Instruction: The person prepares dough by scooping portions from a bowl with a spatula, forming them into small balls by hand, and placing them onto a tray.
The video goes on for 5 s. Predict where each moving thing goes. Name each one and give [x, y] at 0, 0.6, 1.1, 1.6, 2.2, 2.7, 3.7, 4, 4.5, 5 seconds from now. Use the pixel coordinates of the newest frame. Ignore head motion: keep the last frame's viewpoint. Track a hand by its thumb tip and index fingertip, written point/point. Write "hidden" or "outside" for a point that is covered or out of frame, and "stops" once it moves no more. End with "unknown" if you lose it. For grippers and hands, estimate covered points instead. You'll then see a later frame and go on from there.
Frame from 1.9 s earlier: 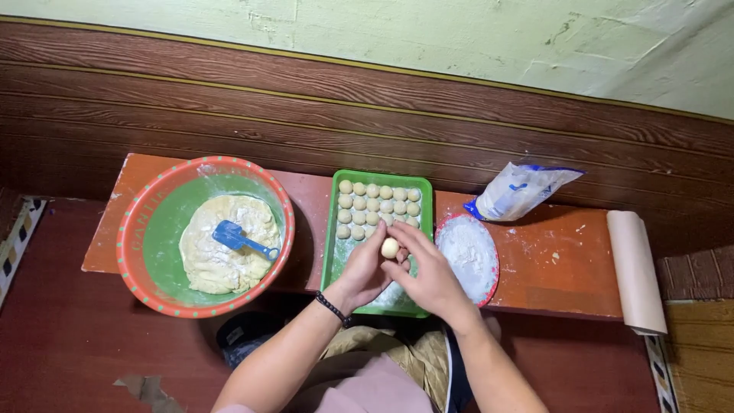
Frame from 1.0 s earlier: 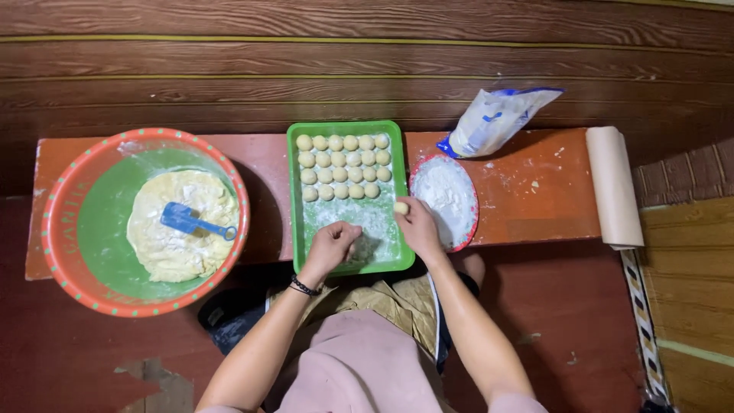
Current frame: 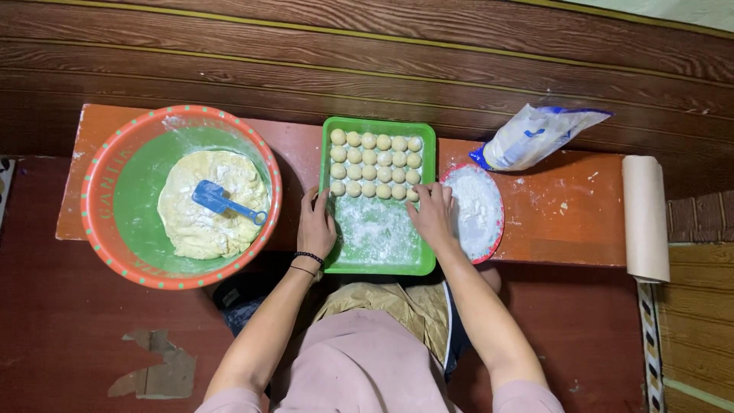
blue plastic spatula: [224, 202] [224, 202] [224, 202] [224, 202] [224, 202] [224, 202] [224, 202] [224, 202] [224, 202] [215, 185]
left hand: [325, 212]/[328, 189] [325, 213]/[328, 188] [326, 214]/[327, 188] [326, 213]/[328, 188] [326, 214]/[328, 189] [370, 217]/[380, 205] [369, 185]/[386, 183] [394, 208]/[389, 177] [225, 232]/[215, 202] [208, 239]/[207, 224]
right hand: [409, 205]/[416, 192] [412, 202]/[419, 184] [408, 202]/[419, 179] [410, 203]/[419, 175] [410, 203]/[418, 173] [372, 221]/[378, 197] [376, 225]/[363, 190] [420, 203]/[414, 164] [275, 224]/[270, 203] [249, 205]/[240, 190]

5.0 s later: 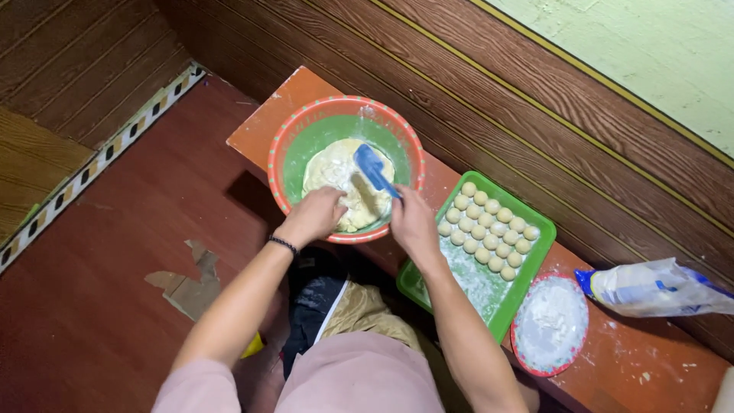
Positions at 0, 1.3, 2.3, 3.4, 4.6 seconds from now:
blue plastic spatula: [375, 172] [373, 156] [370, 160] [353, 170] [343, 170]
left hand: [343, 208]/[345, 196] [355, 193]/[346, 167] [333, 184]/[333, 166] [335, 177]/[328, 165] [334, 168]/[329, 161]
right hand: [395, 201]/[393, 187] [386, 191]/[382, 175] [384, 192]/[382, 177] [370, 194]/[366, 186] [350, 184]/[347, 187]

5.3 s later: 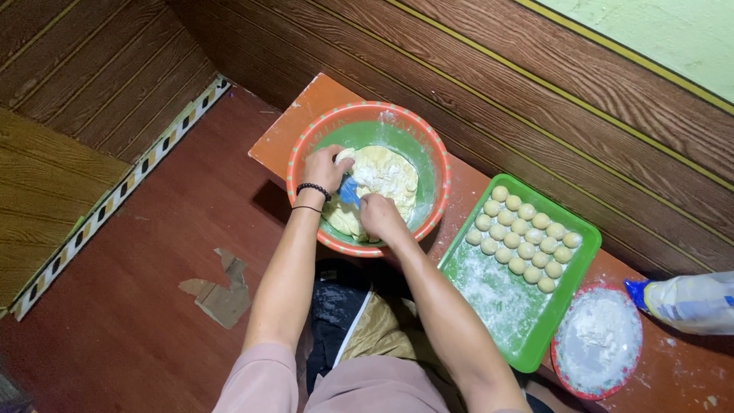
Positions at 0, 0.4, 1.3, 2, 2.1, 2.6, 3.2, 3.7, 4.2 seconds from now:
blue plastic spatula: [351, 193] [391, 174] [395, 186] stops
small piece of pale dough: [345, 156] [353, 150] [469, 255] [346, 178] [340, 178] [343, 185] [372, 203] [476, 263] [523, 306]
left hand: [350, 161]/[344, 152] [353, 154]/[358, 136] [492, 264]/[498, 248] [358, 171]/[365, 165] [350, 171]/[360, 171] [328, 161]/[356, 160] [370, 182]/[392, 178] [492, 268]/[502, 240] [529, 310]/[526, 301]
right hand: [364, 202]/[357, 211] [404, 208]/[403, 189] [478, 269]/[486, 253] [388, 217]/[385, 202] [370, 204]/[370, 197] [369, 203]/[375, 207] [385, 227]/[373, 198] [475, 285]/[490, 265] [534, 320]/[537, 306]

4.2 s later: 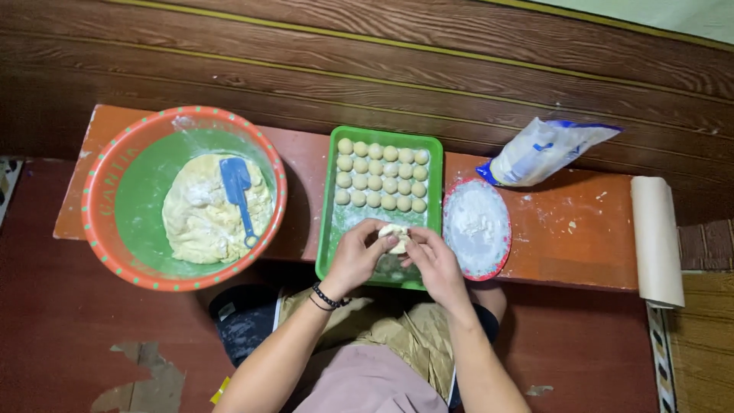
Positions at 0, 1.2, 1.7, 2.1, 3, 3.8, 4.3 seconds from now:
left hand: [398, 238]/[394, 231] [399, 240]/[395, 230] [391, 237]/[392, 229] [395, 240]/[399, 231] [404, 252]/[405, 243] [398, 251]/[394, 230] [383, 230]/[390, 223]
right hand: [407, 244]/[409, 230] [410, 237]/[409, 232] [399, 228]/[390, 224] [393, 233]/[392, 223] [405, 231]/[384, 227] [398, 227]/[386, 222] [388, 214]/[385, 226]

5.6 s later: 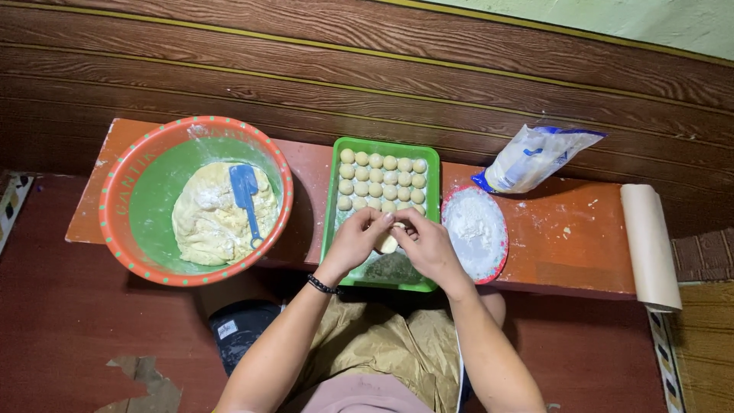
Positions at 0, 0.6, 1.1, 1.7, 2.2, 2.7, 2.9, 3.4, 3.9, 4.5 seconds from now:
small piece of pale dough: [389, 240] [388, 228] [390, 227] [393, 224] [397, 227] [400, 228] [403, 232] [399, 224] [400, 242] [393, 234]
left hand: [390, 217]/[389, 224] [386, 218]/[387, 212] [390, 222]/[389, 213] [396, 227]/[390, 217] [409, 242]/[412, 237] [404, 238]/[410, 239] [401, 244]/[408, 239] [396, 233]/[398, 211] [402, 230]/[401, 224] [387, 225]/[386, 215]
right hand: [390, 232]/[388, 217] [399, 221]/[395, 212] [398, 221]/[397, 212] [401, 222]/[400, 207] [398, 215]/[391, 207] [405, 211]/[395, 199] [410, 208]/[404, 204] [419, 214]/[392, 232] [404, 226]/[399, 228] [407, 224]/[399, 220]

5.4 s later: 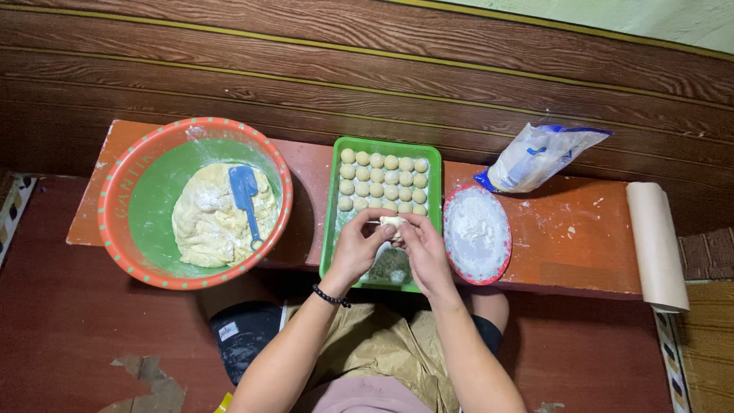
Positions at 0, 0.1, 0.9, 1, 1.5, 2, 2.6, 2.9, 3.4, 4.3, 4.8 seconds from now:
left hand: [394, 227]/[392, 211] [396, 229]/[393, 211] [389, 227]/[391, 217] [385, 225]/[389, 216] [373, 212]/[390, 209] [391, 231]/[387, 210] [381, 219]/[393, 226] [404, 240]/[401, 231] [395, 233]/[385, 216] [389, 228]/[389, 227] [396, 228]/[402, 215]
right hand: [402, 225]/[401, 213] [399, 228]/[405, 214] [404, 228]/[407, 214] [401, 229]/[405, 215] [408, 222]/[410, 208] [398, 231]/[403, 213] [405, 232]/[411, 216] [408, 236]/[407, 230] [409, 232]/[411, 222] [400, 230]/[404, 221] [406, 232]/[405, 223]

